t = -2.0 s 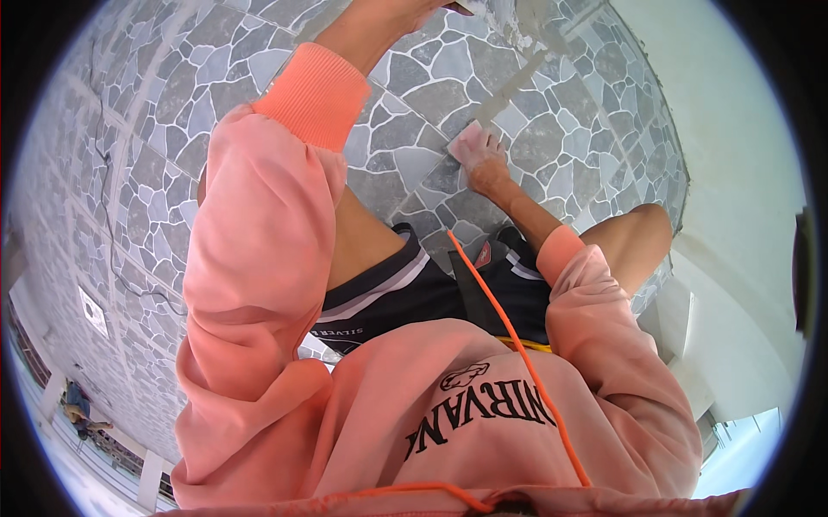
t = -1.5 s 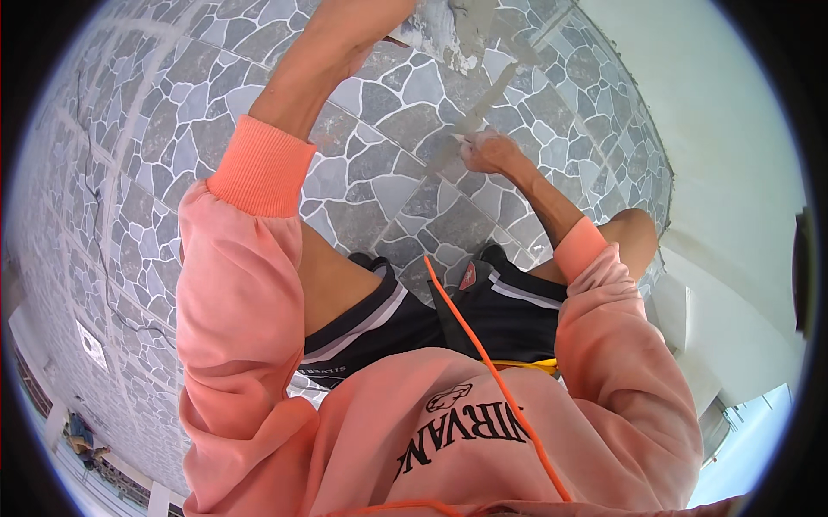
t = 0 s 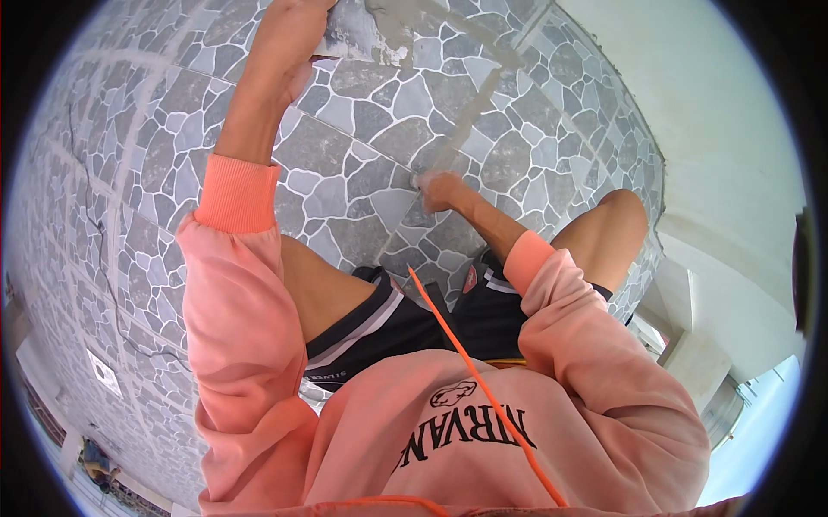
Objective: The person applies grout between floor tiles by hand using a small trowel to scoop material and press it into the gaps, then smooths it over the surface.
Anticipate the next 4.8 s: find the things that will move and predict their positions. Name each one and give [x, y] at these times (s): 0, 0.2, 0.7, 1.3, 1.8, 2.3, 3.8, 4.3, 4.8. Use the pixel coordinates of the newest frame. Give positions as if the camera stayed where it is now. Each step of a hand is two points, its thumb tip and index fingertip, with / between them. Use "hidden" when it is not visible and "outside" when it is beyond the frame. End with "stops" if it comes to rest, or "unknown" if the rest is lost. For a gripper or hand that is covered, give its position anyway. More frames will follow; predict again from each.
metal scraper plate with grout: [369, 23] [365, 34] [403, 44] [384, 43] [361, 39] [342, 24] [274, 8] hidden hidden
pink grout spreader: [422, 182] [423, 196] [401, 173] [381, 160] [410, 146] [370, 130] hidden [307, 122] hidden
left hand: outside/[335, 14] outside/[332, 8] outside/[338, 1] outside outside/[313, 2] outside outside [149, 18]/[169, 14] outside
right hand: [427, 202]/[427, 195] [431, 199]/[433, 193] [404, 186]/[405, 174] [388, 155]/[390, 155] [409, 160]/[411, 153] [367, 131]/[375, 127] [327, 135]/[336, 124] [301, 131]/[302, 118] [309, 100]/[316, 95]

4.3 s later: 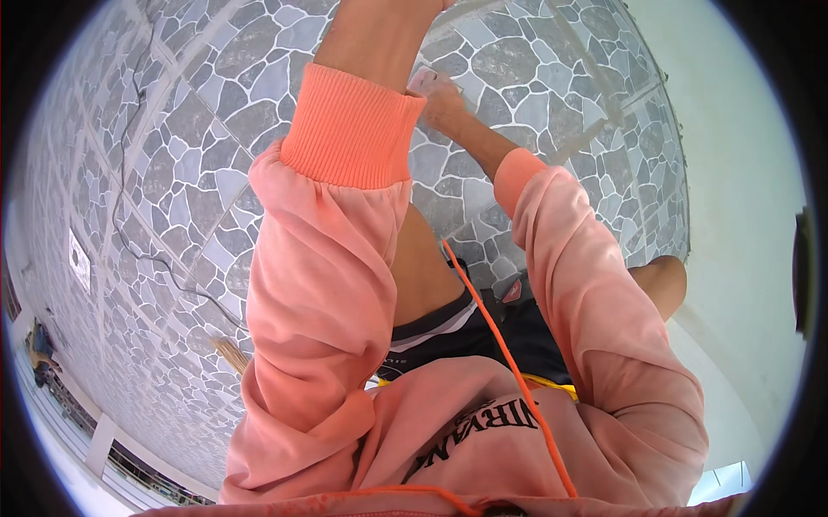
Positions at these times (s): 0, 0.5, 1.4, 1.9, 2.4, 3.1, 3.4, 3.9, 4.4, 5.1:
metal scraper plate with grout: hidden hidden outside outside outside [441, 31] [564, 29] outside hidden hidden
pink grout spreader: [423, 83] hidden hidden [426, 92] [504, 184] outside [717, 93] [584, 11] outside outside
right hand: [414, 89]/[418, 76] [432, 63]/[438, 62] [402, 39]/[393, 32] [450, 97]/[438, 95] [519, 187]/[507, 186] [629, 46]/outside unknown

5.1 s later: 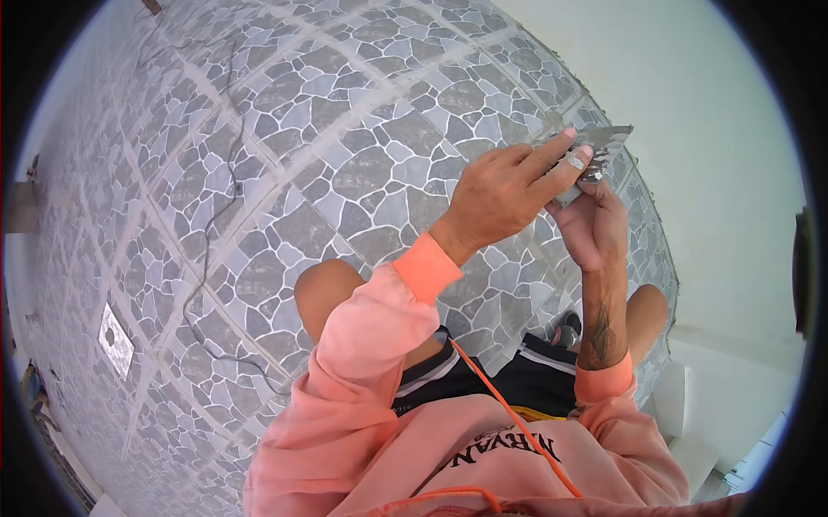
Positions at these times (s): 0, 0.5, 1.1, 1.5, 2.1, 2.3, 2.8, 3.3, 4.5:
metal scraper plate with grout: [595, 147] [581, 140] [579, 151] [562, 141] [549, 140] [519, 133] [502, 137] [507, 129] [411, 127]
pink grout spreader: [569, 189] [578, 176] [583, 179] [575, 166] [587, 153] [611, 135] [541, 139] [574, 162] [478, 76]
left hand: [546, 176]/[586, 153] [533, 169]/[566, 143] [519, 179]/[571, 148] [514, 164]/[557, 139] [500, 153]/[548, 133] [492, 154]/[505, 126] [486, 128]/[502, 120] [488, 119]/[501, 106] [387, 124]/[400, 106]
right hand: [588, 177]/[571, 155] [600, 168]/[578, 145] [606, 179]/[588, 156] [600, 175]/[583, 152] [613, 165]/[594, 142] [637, 158]/[620, 131] [560, 169]/[543, 125] [600, 187]/[582, 155] [512, 98]/[499, 69]

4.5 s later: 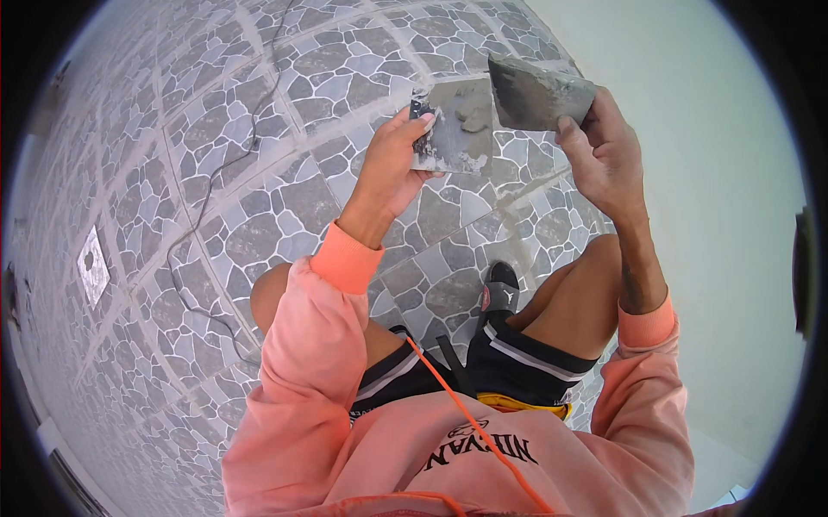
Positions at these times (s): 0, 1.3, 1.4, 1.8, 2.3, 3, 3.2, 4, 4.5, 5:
metal scraper plate with grout: [453, 127] [457, 126] [443, 122] [397, 98] [412, 105] [459, 142] [447, 136] [438, 126] [436, 128] [446, 143]
pink grout spreader: [537, 97] [554, 165] [572, 147] [639, 124] [582, 131] [528, 166] [522, 180] [568, 142] [566, 151] [509, 149]
left hand: [431, 117]/[447, 103] [436, 112]/[449, 102] [423, 107]/[436, 97] [375, 88]/[385, 79] [390, 97]/[400, 86] [442, 124]/[453, 116] [429, 120]/[437, 113] [416, 109]/[427, 101] [414, 109]/[425, 100] [438, 125]/[445, 111]
right hand: [563, 128]/[557, 96] [581, 174]/[573, 153] [598, 162]/[583, 140] [654, 151]/[630, 113] [612, 121]/[580, 109] [550, 164]/[541, 149] [540, 181]/[537, 167] [615, 140]/[560, 120] [626, 146]/[549, 128] [522, 190]/[515, 138]

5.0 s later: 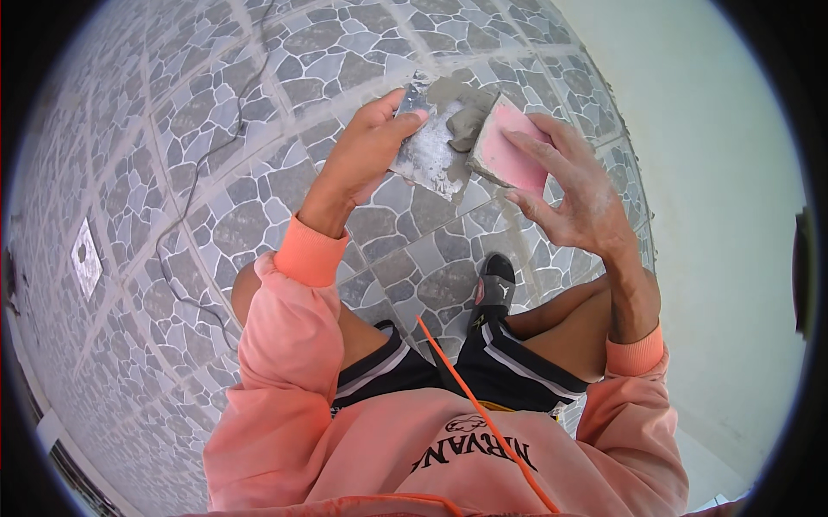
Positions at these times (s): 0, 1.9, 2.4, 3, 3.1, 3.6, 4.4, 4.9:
metal scraper plate with grout: [437, 136] [348, 447] [384, 499] [332, 417] [323, 412] [362, 374] [440, 237] [468, 197]
pink grout spreader: [510, 147] [455, 74] [450, 85] [461, 106] [466, 114] [482, 132] [503, 151] [506, 155]
left hand: [428, 115]/[439, 98] [430, 459]/[319, 484] [476, 510]/outside [327, 488]/[289, 441] [312, 469]/[286, 434] [335, 418]/[311, 388] [422, 253]/[404, 237] [455, 194]/[442, 177]
right hand: [522, 194]/[517, 135] [472, 81]/[451, 78] [467, 88]/[449, 85] [483, 111]/[466, 109] [485, 120]/[468, 117] [499, 139]/[483, 136] [538, 160]/[496, 143] [544, 167]/[511, 159]

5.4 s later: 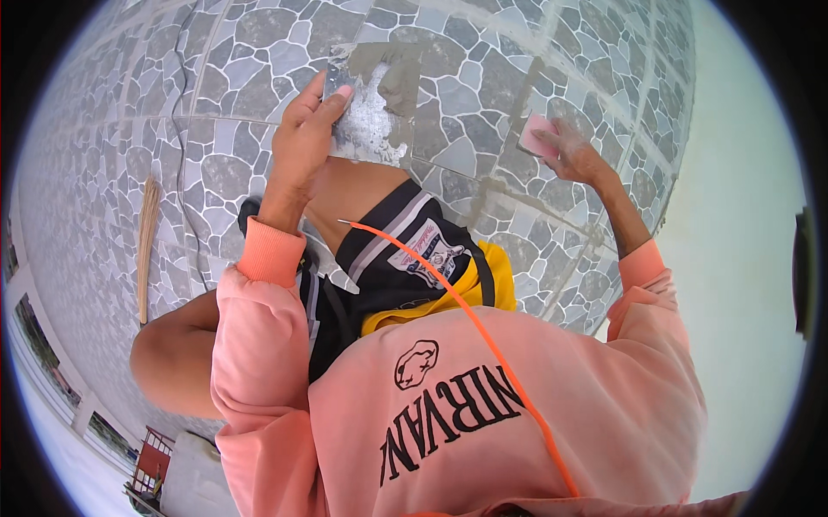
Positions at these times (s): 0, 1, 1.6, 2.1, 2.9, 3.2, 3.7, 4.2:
metal scraper plate with grout: [373, 103] [359, 113] [355, 109] [348, 107] [354, 105] [355, 105] [328, 119] [343, 107]
pink grout spreader: [540, 136] [508, 164] [501, 182] [507, 163] [483, 192] [540, 68] [516, 76] [482, 185]
left hand: [345, 90]/[349, 67] [329, 106]/[339, 85] [326, 103]/[338, 83] [318, 103]/[329, 84] [322, 103]/[334, 82] [322, 101]/[336, 79] [293, 122]/[305, 97] [311, 106]/[322, 82]
right hand: [549, 157]/[538, 134] [516, 182]/[508, 168] [507, 196]/[502, 186] [509, 186]/[504, 171] [478, 199]/[487, 191] [539, 69]/[544, 69] [516, 80]/[519, 79] [480, 188]/[484, 184]

